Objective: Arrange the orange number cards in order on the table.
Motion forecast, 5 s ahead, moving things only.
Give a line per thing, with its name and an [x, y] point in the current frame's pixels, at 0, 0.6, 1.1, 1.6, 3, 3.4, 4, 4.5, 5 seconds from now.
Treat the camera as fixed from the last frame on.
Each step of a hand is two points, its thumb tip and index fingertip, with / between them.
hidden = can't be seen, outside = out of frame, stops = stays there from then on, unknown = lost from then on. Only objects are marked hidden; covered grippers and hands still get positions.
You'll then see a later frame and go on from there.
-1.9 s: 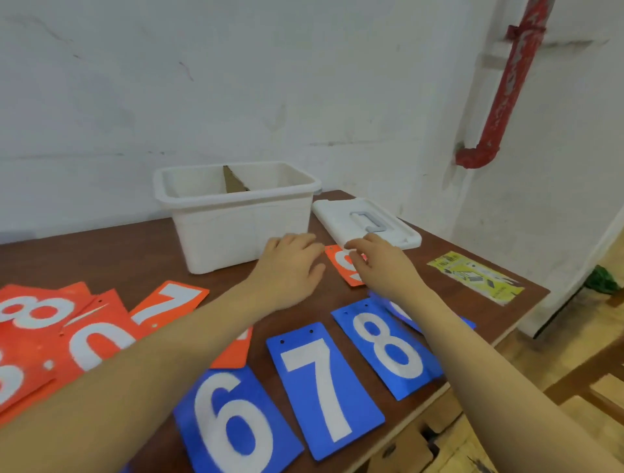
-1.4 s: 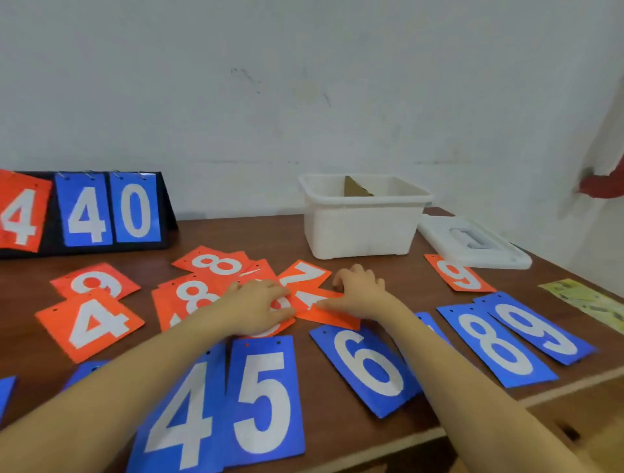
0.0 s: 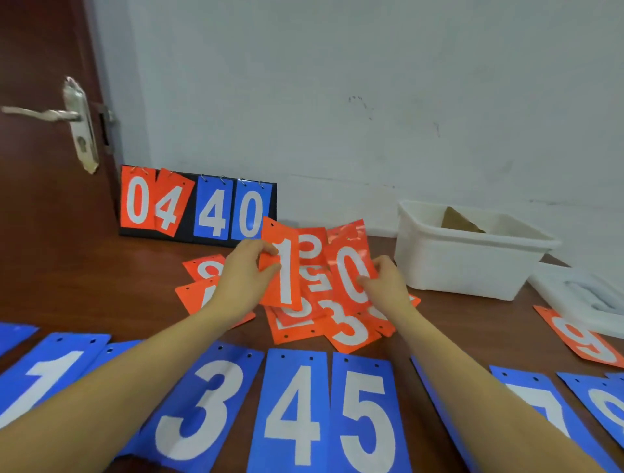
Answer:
orange 0 card: [351, 268] [382, 303] [337, 238] [145, 229] [58, 288] stops
orange 1 card: [281, 265] [318, 286] [311, 286] [190, 255] [108, 291] [122, 294] stops
orange 4 card: [203, 297] [203, 297] [203, 297] [203, 297] [203, 297] [203, 290] [226, 280] [236, 261] [196, 219]
orange 5 card: [314, 278] [314, 278] [314, 278] [314, 278] [314, 278] [314, 278] [314, 282] [322, 242] [261, 260]
left hand: [276, 260]/[275, 245] [312, 274]/[315, 261] [320, 250]/[313, 265] [134, 240]/[133, 242] [175, 285]/[177, 271] [194, 299]/[184, 280] [217, 272]/[220, 254] [224, 256]/[230, 242] [205, 235]/[208, 221]
right hand: [360, 277]/[366, 271] [385, 299]/[393, 298] [352, 247]/[353, 254] [196, 231]/[190, 241] [210, 289]/[238, 301] [212, 293]/[232, 278] [306, 281]/[339, 286] [333, 251]/[335, 235] [276, 240]/[275, 229]

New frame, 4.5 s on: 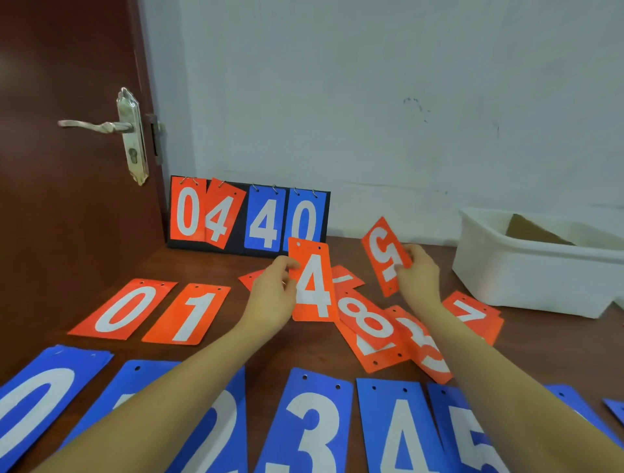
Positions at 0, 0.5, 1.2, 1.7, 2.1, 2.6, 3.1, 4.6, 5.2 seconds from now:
orange 4 card: [312, 281] [287, 239] [315, 318] [335, 315] [318, 319] [343, 338] [378, 339] [365, 345] [365, 345]
orange 5 card: [386, 256] [346, 283] [320, 274] [336, 269] [375, 291] [409, 308] [434, 335] [422, 336] [422, 336]
orange 7 card: [470, 314] [470, 314] [470, 314] [470, 314] [470, 314] [470, 314] [470, 314] [427, 266] [407, 283]
orange 2 card: hidden hidden [470, 327] [470, 327] [470, 327] [470, 327] [470, 327] [470, 327] [453, 304]
orange 3 card: [423, 343] [423, 343] [404, 298] hidden hidden hidden hidden hidden hidden
orange 8 card: [365, 320] [365, 320] [361, 294] [374, 295] stops
left hand: [294, 274]/[297, 258] [290, 256]/[287, 239] [314, 273]/[308, 279] [329, 270]/[325, 274] [311, 312]/[311, 293] [340, 340]/[334, 320] [389, 337]/[380, 313] [402, 260]/[404, 249] [393, 283]/[390, 267]
right hand: [401, 265]/[401, 248] [365, 261]/[367, 250] [360, 315]/[359, 295] [344, 264]/[353, 266] [393, 280]/[399, 267] [425, 296]/[423, 285] [444, 325]/[438, 309] [458, 269]/[450, 248] [446, 303]/[456, 289]

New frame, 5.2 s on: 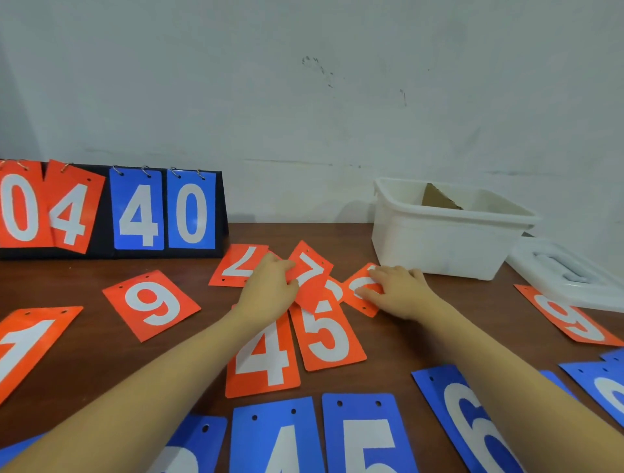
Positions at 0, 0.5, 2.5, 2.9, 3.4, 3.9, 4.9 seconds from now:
orange 7 card: [307, 274] [312, 282] [140, 314] [156, 292] [255, 292] [508, 313] [483, 325]
orange 2 card: [363, 289] [386, 306] [96, 348] [116, 341] [97, 340] stops
left hand: [296, 275]/[294, 255] [303, 280]/[297, 268] [39, 352]/[56, 336] [73, 350]/[84, 333] [240, 272]/[242, 250] [475, 298]/[475, 270] [346, 317]/[331, 307]
right hand: [357, 288]/[369, 270] [364, 305]/[380, 289] [164, 285]/[172, 279] [178, 269]/[189, 278] [286, 261]/[283, 276] [521, 301]/[528, 276] [371, 299]/[379, 311]

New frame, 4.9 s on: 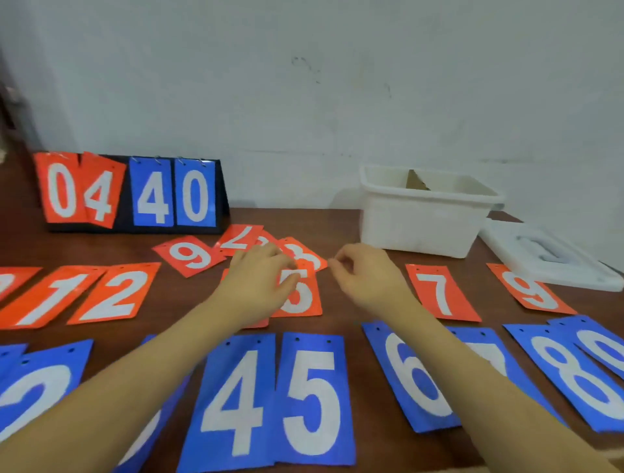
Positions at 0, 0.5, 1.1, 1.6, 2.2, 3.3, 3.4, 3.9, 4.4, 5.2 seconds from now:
orange 4 card: [249, 318] [252, 296] [266, 304] stops
orange 5 card: [297, 294] [295, 289] [335, 300] stops
orange 3 card: [303, 255] [303, 255] [303, 255] [302, 248] [235, 217] [163, 274] [152, 293] [165, 291] [181, 298] [181, 298]
orange 8 card: [267, 250] [267, 250] [267, 250] [268, 249] [260, 252] [211, 233] [198, 239] [216, 235] [269, 272] [455, 272]
left hand: [303, 271]/[298, 267] [259, 302]/[251, 275] [264, 267]/[258, 248] [273, 260]/[271, 247] [224, 218]/[224, 206] [143, 263]/[135, 241] [130, 278]/[130, 263] [146, 274]/[154, 261] [227, 232]/[226, 193] [422, 251]/[414, 227]
right hand: [328, 259]/[337, 271] [288, 295]/[314, 278] [302, 262]/[302, 256] [313, 249]/[323, 239] [270, 215]/[274, 225] [213, 242]/[230, 224] [198, 251]/[205, 250] [200, 241]/[212, 237] [254, 269]/[252, 259] [492, 266]/[520, 231]

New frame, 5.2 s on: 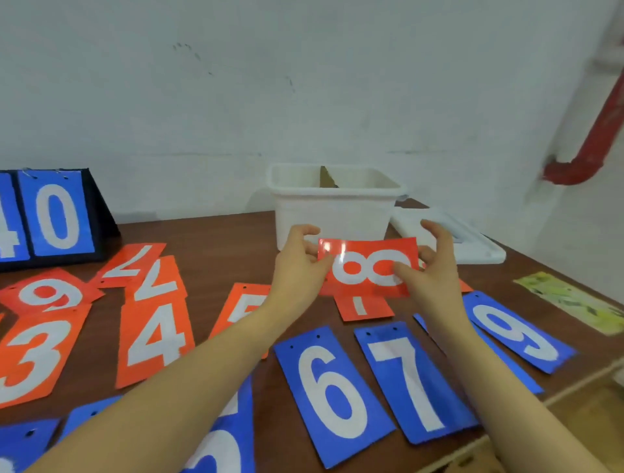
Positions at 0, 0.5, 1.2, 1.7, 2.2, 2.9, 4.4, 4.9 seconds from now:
orange 9 card: [49, 294] [49, 294] [49, 294] [49, 294] [48, 278] [42, 254] [142, 249] [209, 309]
orange 7 card: [362, 306] [351, 292] [354, 284] stops
orange 8 card: [369, 267] [396, 268] [388, 281] stops
orange 7 card: [130, 264] [130, 264] [130, 264] [130, 264] [130, 264] [124, 265] [224, 258] [245, 307]
left hand: [330, 254]/[320, 229] [354, 293]/[346, 282] [220, 272]/[219, 261] [16, 295]/[19, 285] [25, 302]/[27, 278] [12, 267]/outside [102, 272]/[110, 237] [217, 296]/[217, 285]
right hand: [394, 262]/[415, 224] [418, 264]/[424, 252] [271, 249]/[276, 259] [80, 278]/[102, 285] [64, 276]/[74, 273] [101, 273]/[161, 261] [257, 239]/[263, 212] [260, 264]/[266, 252]

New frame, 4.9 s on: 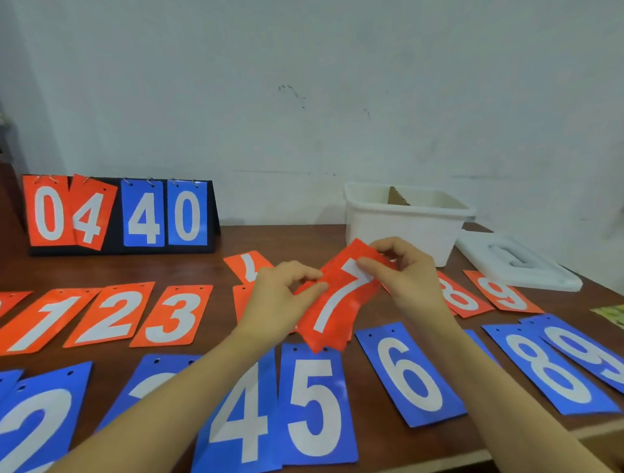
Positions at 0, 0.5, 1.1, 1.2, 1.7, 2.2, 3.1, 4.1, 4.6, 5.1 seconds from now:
orange 9 card: [310, 293] [325, 275] [340, 280] [344, 285] [336, 248] [361, 266] [494, 286] [484, 282] stops
orange 7 card: [343, 293] [362, 270] [423, 279] [421, 278] [443, 241] [413, 294] [408, 290] stops
orange 7 card: [249, 265] [249, 265] [249, 265] [249, 265] [249, 265] [249, 265] [249, 265] [249, 265] [250, 264] [279, 222]
left hand: [324, 281]/[323, 273] [322, 268]/[328, 262] [323, 277]/[319, 246] [334, 285]/[330, 253] [320, 247]/[316, 208] [346, 260]/[350, 245] [469, 293]/[464, 283] [226, 279]/[226, 273] [237, 261]/[239, 237] [257, 228]/[262, 227]
right hand: [359, 260]/[364, 250] [370, 262]/[377, 242] [436, 266]/[439, 252] [434, 264]/[436, 251] [466, 228]/[460, 218] [417, 282]/[424, 272] [519, 288]/[514, 282] [264, 259]/[280, 267] [252, 268]/[258, 254] [291, 215]/[321, 196]

